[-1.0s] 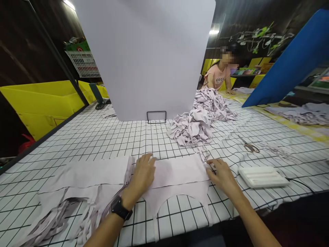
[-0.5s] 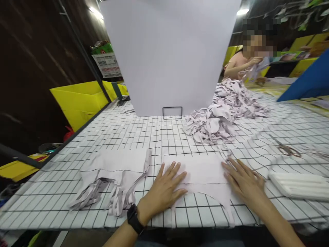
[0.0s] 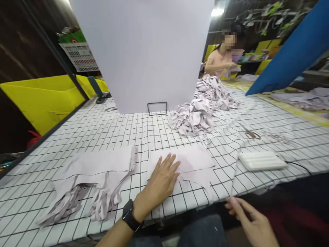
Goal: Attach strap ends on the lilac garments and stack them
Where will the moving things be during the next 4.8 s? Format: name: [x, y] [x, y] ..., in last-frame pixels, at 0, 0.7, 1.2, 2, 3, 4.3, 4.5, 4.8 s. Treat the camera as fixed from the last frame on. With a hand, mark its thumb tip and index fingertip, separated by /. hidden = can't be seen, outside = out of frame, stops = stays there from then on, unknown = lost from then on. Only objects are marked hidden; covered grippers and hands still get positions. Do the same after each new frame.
lilac strappy camisole top: [184, 165] [176, 165] [175, 168] [184, 172] [183, 170] [177, 163] stops
left hand: [178, 174]/[182, 163] [214, 177]/[215, 165] [212, 176]/[214, 164] [228, 246]/outside [226, 236]/[228, 238] [195, 173]/[198, 173] [194, 170]/[196, 173] [195, 166]/[197, 172]
right hand: [228, 199]/[225, 200] [211, 211]/[206, 222] outside [239, 242]/[219, 220] outside/[228, 219] [213, 181]/[212, 186] [207, 174]/[206, 180] [203, 168]/[203, 177]

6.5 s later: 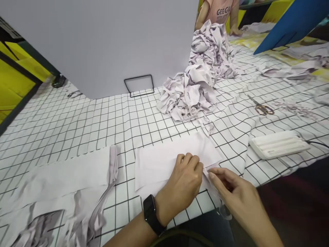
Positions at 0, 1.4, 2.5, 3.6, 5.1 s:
lilac strappy camisole top: [174, 161] [175, 190] [178, 167] [176, 161] [179, 165]
left hand: [197, 171]/[200, 174] [163, 203]/[163, 200] [168, 182]/[171, 181] [168, 175]/[170, 184] [142, 151]/[143, 151]
right hand: [210, 176]/[211, 178] outside [177, 202]/[183, 210] [164, 176]/[181, 187] [206, 139]/[208, 133]

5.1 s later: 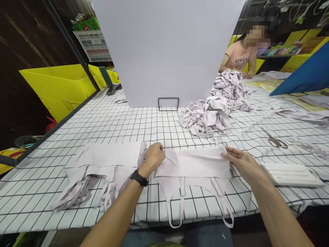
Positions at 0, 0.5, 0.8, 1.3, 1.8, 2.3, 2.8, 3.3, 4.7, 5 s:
lilac strappy camisole top: [193, 169] [213, 166] [151, 218] [122, 169] [118, 161] [106, 156] stops
lilac strappy camisole top: hidden hidden hidden hidden hidden [203, 115] [203, 119] [188, 97] [182, 171] [183, 174]
left hand: [163, 151]/[164, 151] [136, 160]/[132, 151] outside [73, 151]/[77, 145] [80, 143]/[85, 139] [174, 141]/[178, 143] [193, 105]/[189, 104] [197, 81]/[194, 91] [168, 194]/[170, 194] [162, 158]/[164, 153]

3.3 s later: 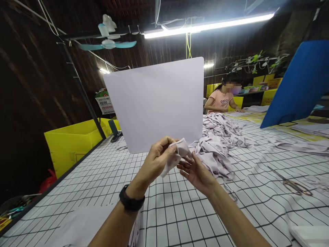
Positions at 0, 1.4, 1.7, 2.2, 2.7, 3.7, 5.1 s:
lilac strappy camisole top: [177, 152] outside outside outside outside outside outside
left hand: [178, 145]/[178, 152] outside [162, 226]/[165, 216] [165, 230]/[160, 234] [154, 229]/[147, 231] [202, 205]/[200, 220] [175, 226]/[176, 229]
right hand: [190, 150]/[178, 156] outside [188, 218]/[190, 216] [210, 233]/[214, 238] [239, 216]/[245, 222] [192, 215]/[190, 181] unknown

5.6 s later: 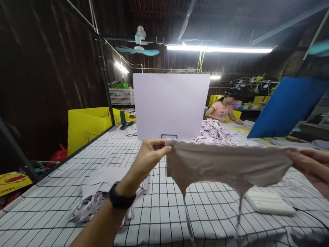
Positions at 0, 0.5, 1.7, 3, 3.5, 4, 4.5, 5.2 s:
lilac strappy camisole top: [226, 165] [210, 231] [186, 199] [186, 199] [183, 197] [188, 195] [191, 197] [187, 192]
left hand: [177, 148]/[176, 149] [159, 193]/[157, 199] [210, 196]/[214, 192] [225, 223]/[219, 200] [224, 222]/[218, 200] [220, 216]/[223, 205] [220, 233]/[220, 241] [201, 201]/[203, 205]

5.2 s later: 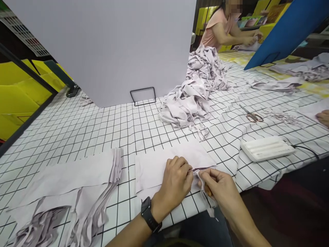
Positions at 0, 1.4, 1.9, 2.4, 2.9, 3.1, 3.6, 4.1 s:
lilac strappy camisole top: [172, 165] [176, 171] [173, 178] [171, 190] [169, 189] [171, 181] [174, 171] [174, 169]
left hand: [190, 170]/[192, 174] [155, 182]/[161, 179] [164, 208]/[164, 193] [163, 206]/[164, 192] [164, 233]/[172, 231] [165, 218]/[170, 214] [161, 179]/[164, 184] [162, 180]/[164, 188]
right hand: [196, 170]/[201, 184] [188, 233]/[186, 227] outside outside outside/[178, 240] [180, 233]/[177, 222] [166, 188]/[172, 197] [158, 179]/[170, 191]

